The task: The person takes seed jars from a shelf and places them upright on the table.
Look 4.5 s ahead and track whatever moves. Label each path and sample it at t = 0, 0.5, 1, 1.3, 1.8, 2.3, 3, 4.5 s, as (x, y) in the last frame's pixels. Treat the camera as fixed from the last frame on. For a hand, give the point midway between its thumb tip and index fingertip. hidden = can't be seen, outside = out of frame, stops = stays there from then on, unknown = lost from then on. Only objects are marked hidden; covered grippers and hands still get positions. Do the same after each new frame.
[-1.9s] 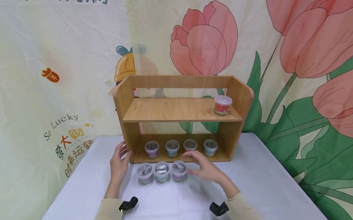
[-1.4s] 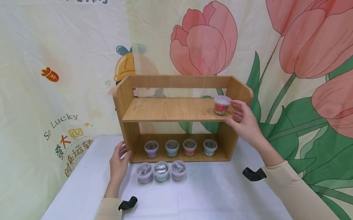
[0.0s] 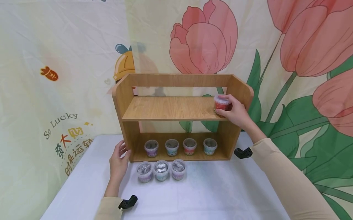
seed jar with red label: (222, 103) (222, 105) (223, 108) (223, 109) (224, 111) (225, 114) (219, 134) (201, 160)
right hand: (217, 103) (217, 104) (219, 109) (220, 110) (221, 112) (222, 116) (216, 137) (196, 163)

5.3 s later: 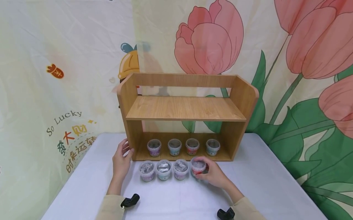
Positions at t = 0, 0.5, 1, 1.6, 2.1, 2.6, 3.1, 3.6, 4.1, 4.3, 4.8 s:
right hand: (193, 170) (193, 171) (194, 171) (187, 153) (172, 144) (163, 141) (156, 144) (151, 146) (149, 149) stops

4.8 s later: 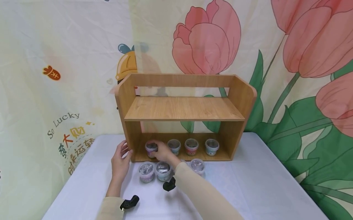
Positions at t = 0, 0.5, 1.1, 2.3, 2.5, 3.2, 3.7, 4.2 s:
seed jar with purple label: (151, 149) (153, 146) (177, 142) (220, 149) (222, 151) (219, 160) (216, 164) (215, 167)
right hand: (147, 150) (148, 146) (173, 143) (217, 151) (218, 153) (216, 162) (212, 166) (211, 168)

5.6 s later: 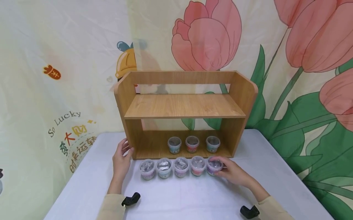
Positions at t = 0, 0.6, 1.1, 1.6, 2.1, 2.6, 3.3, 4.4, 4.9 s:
seed jar with teal label: (174, 145) (174, 145) (174, 145) (174, 145) (174, 145) (173, 145) (173, 146) (180, 143) (203, 139)
right hand: (211, 168) (208, 152) (188, 143) (176, 141) (171, 144) (169, 147) (170, 148) (177, 144) (200, 141)

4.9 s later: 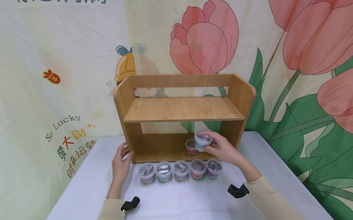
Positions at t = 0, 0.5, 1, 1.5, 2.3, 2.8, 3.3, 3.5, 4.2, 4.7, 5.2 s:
seed jar with teal label: (202, 141) (220, 144) (228, 147) (232, 153) (232, 166) (231, 168) stops
right hand: (199, 143) (217, 146) (225, 150) (230, 156) (230, 168) (228, 170) (229, 170) (230, 169) (206, 145) (192, 146) (188, 147)

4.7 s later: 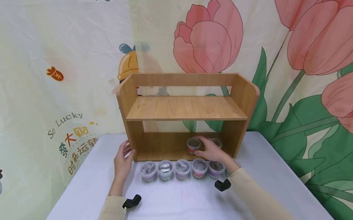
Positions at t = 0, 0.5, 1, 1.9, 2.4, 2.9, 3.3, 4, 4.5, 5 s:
seed jar with red label: (194, 146) (193, 146) (193, 146) (192, 144) (195, 142) (208, 142) (224, 145) (247, 151) (253, 154) (254, 157)
right hand: (193, 146) (190, 146) (189, 147) (189, 145) (190, 143) (204, 144) (220, 146) (243, 152) (250, 154) (252, 158)

